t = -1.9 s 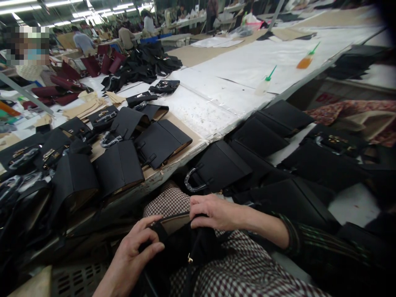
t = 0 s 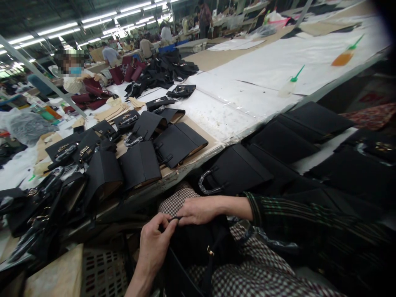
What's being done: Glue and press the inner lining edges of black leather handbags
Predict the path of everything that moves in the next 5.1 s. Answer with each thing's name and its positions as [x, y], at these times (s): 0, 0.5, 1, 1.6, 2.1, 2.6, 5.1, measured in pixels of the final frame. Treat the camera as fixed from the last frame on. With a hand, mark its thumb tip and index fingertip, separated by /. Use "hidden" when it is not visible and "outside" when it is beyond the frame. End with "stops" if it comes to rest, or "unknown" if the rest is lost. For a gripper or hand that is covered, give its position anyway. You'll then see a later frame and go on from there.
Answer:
black leather handbag with gold zipper: [199, 246] [198, 251] [198, 249] [193, 247] [195, 250] [208, 262] [185, 238]
left hand: [175, 219]/[167, 231] [168, 239]/[170, 236] [175, 230]/[179, 231] [174, 225]/[178, 232] [169, 235]/[166, 245] [176, 240]/[171, 249] [157, 267]/[160, 242]
right hand: [179, 226]/[188, 226] [191, 220]/[195, 221] [182, 220]/[177, 220] [182, 221]/[176, 224] [184, 225]/[184, 230] [190, 228]/[181, 234] [209, 215]/[200, 210]

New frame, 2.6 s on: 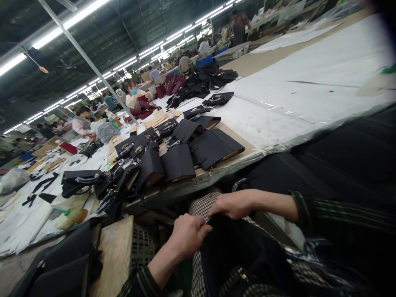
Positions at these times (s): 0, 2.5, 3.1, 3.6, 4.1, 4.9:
black leather handbag with gold zipper: [238, 254] [216, 228] [213, 241] [207, 247] [208, 250] [210, 249]
left hand: [208, 227]/[203, 234] [194, 234]/[194, 222] [196, 243]/[196, 234] [183, 245]/[182, 246] [184, 243]/[184, 251] [194, 227]/[199, 225]
right hand: [221, 221]/[212, 224] [242, 217]/[232, 212] [203, 218]/[200, 212] [199, 212]/[203, 211] stops

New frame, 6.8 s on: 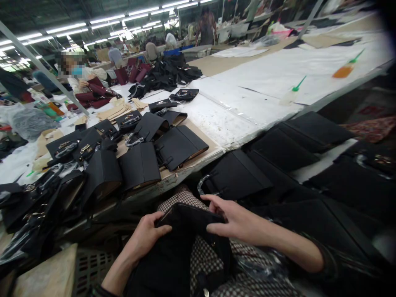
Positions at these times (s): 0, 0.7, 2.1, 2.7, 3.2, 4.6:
black leather handbag with gold zipper: [179, 246] [194, 245] [196, 249] [192, 256] [194, 259] [194, 265]
left hand: [172, 227]/[173, 222] [172, 232]/[175, 230] [178, 232]/[181, 229] [167, 237]/[165, 245] [165, 237]/[167, 240] [160, 238]/[159, 250]
right hand: [210, 229]/[201, 198] [212, 222]/[203, 217] [205, 220]/[206, 223] [193, 230]/[196, 234] [170, 236]/[166, 233] [187, 228]/[191, 233]

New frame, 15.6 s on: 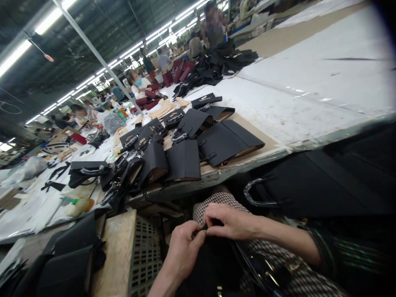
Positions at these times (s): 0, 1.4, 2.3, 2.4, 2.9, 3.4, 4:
black leather handbag with gold zipper: [220, 266] [227, 260] [223, 263] [226, 264] [251, 273] [244, 268] [254, 281]
left hand: [205, 231]/[204, 241] [217, 222]/[215, 222] [218, 230]/[219, 219] [213, 235]/[216, 227] [222, 253]/[225, 233] [221, 244]/[227, 241] [224, 252]/[225, 255]
right hand: [210, 234]/[212, 230] [220, 217]/[224, 214] [263, 270]/[246, 224] [277, 262]/[253, 221] [276, 249]/[252, 235] [261, 246]/[247, 236] [265, 256]/[260, 259]

